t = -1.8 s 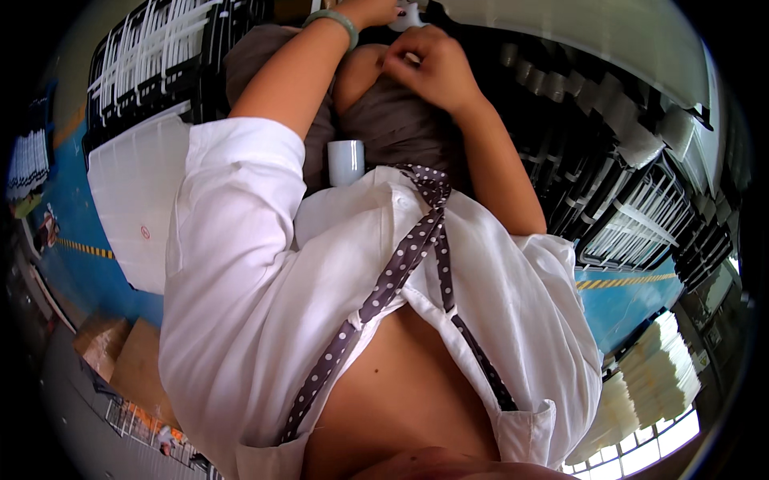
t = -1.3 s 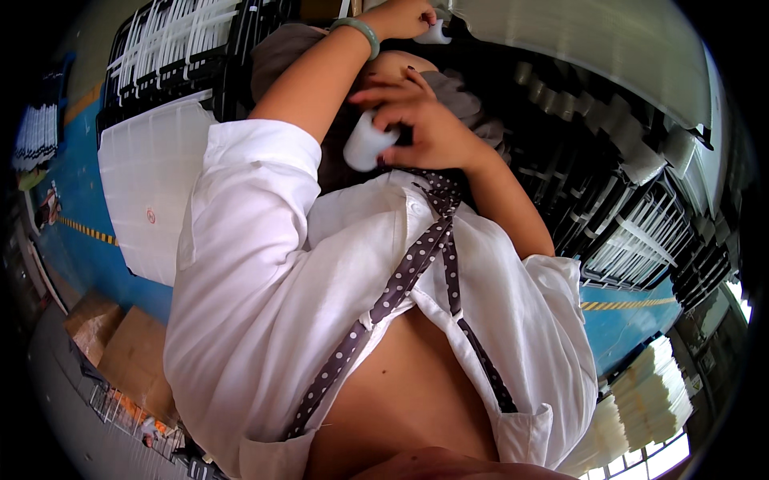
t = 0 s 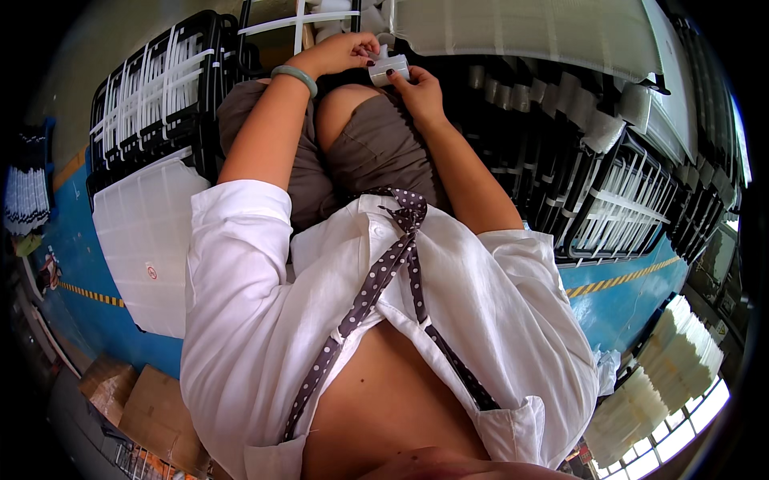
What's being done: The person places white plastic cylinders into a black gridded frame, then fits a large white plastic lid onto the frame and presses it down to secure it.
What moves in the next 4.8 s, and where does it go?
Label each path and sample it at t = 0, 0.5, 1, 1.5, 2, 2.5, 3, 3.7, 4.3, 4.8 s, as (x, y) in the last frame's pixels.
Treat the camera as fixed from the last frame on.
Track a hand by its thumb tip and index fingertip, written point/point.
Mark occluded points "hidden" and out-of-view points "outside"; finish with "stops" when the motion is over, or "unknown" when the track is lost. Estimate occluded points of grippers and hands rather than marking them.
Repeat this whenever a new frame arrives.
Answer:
roll of clear tape: (388, 71) (385, 71) (377, 78) (380, 82) (383, 83) hidden hidden (376, 53) (376, 53) (351, 39)
large white plastic panel: (529, 22) (529, 22) (529, 22) (529, 22) (529, 22) (529, 22) (529, 22) (511, 28) (499, 18) outside
left hand: (366, 59)/(371, 54) (368, 50)/(370, 45) (370, 47)/(368, 45) (372, 46)/(372, 43) (375, 53)/(377, 55) (376, 54)/(380, 56) (376, 52)/(387, 45) (372, 66)/(389, 39) (370, 64)/(386, 40) (350, 55)/(351, 40)
right hand: (389, 73)/(393, 74) (384, 77)/(390, 73) (375, 78)/(382, 78) (383, 95)/(393, 84) (381, 83)/(384, 85) (398, 79)/(407, 67) (397, 74)/(405, 58) (384, 69)/(392, 53) (373, 89)/(380, 79) (360, 73)/(371, 56)

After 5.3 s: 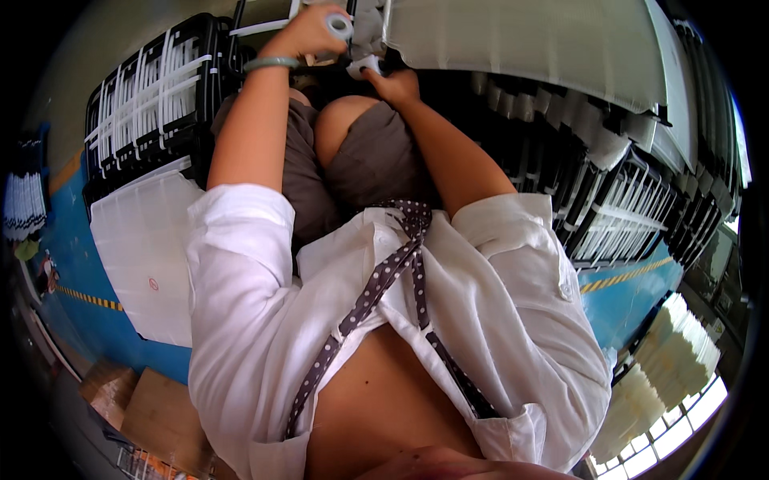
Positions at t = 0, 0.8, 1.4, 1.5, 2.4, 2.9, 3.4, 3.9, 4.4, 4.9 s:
roll of clear tape: (339, 25) (351, 71) (380, 68) (380, 70) hidden hidden (379, 35) (359, 54) (344, 69) hidden
large white plastic panel: (529, 31) (529, 31) (529, 31) (529, 31) (529, 31) (529, 31) outside (521, 16) (526, 19) (525, 11)
left hand: (344, 48)/(346, 23) (347, 96)/(353, 67) (364, 88)/(376, 66) (362, 89)/(379, 68) (358, 75)/(367, 57) (364, 70)/(367, 49) (377, 65)/(378, 12) (358, 69)/(366, 43) (347, 78)/(347, 66) (348, 93)/(361, 82)
right hand: (361, 69)/(382, 77) (369, 75)/(369, 96) (371, 78)/(373, 78) (374, 82)/(378, 79) (407, 72)/(394, 74) (417, 59)/(401, 57) (423, 27)/(391, 19) (450, 58)/(420, 46) (414, 50)/(431, 44) (418, 50)/(437, 49)

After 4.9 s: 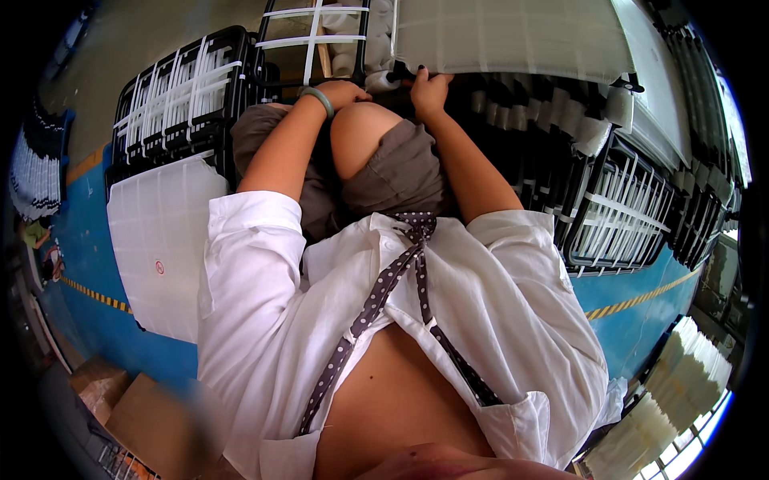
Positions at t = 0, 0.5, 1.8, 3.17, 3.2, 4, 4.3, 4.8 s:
roll of clear tape: hidden hidden (325, 219) (357, 191) stops
large white plastic panel: (511, 26) (506, 7) stops
left hand: (359, 106)/(371, 98) (351, 105)/(357, 100) (315, 211)/(312, 204) (346, 185)/(348, 180) (349, 187)/(352, 183) (356, 184)/(359, 179) (357, 182)/(358, 180) (362, 177)/(361, 175)
right hand: (421, 68)/(438, 68) (376, 93)/(388, 76) (364, 85)/(384, 88) (401, 86)/(415, 74) (394, 93)/(401, 82) (393, 105)/(391, 109) (395, 106)/(395, 109) (398, 109)/(399, 113)

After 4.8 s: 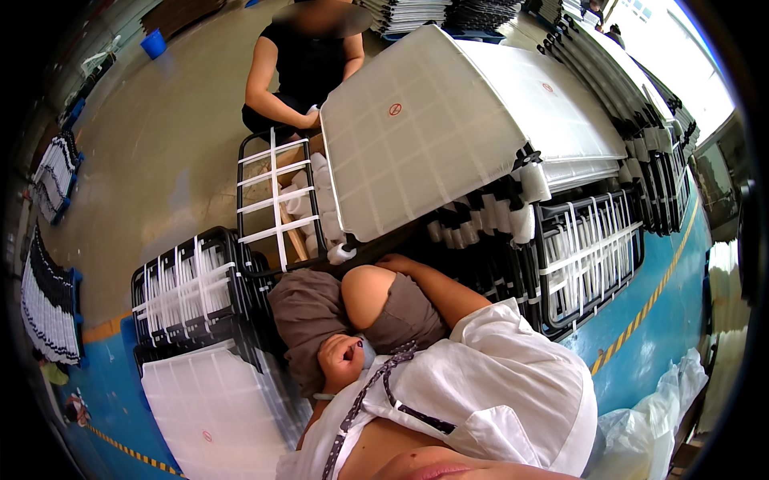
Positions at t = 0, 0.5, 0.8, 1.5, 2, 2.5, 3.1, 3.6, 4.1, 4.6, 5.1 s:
left hand: (359, 344)/(358, 342) (360, 345)/(359, 343) (362, 346)/(361, 343) (362, 353)/(349, 327) (362, 353)/(353, 329) (363, 351)/(359, 333) stops

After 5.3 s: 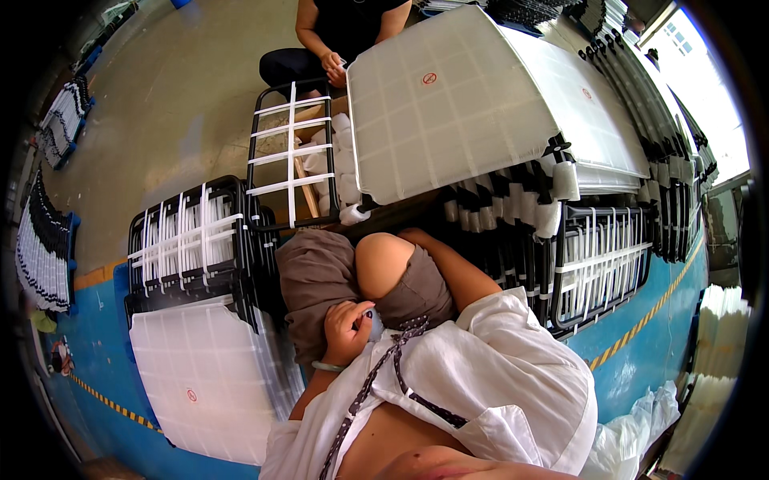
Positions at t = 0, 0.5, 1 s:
right hand: (394, 238)/(394, 242) (393, 239)/(391, 242) (389, 216)/(400, 193)

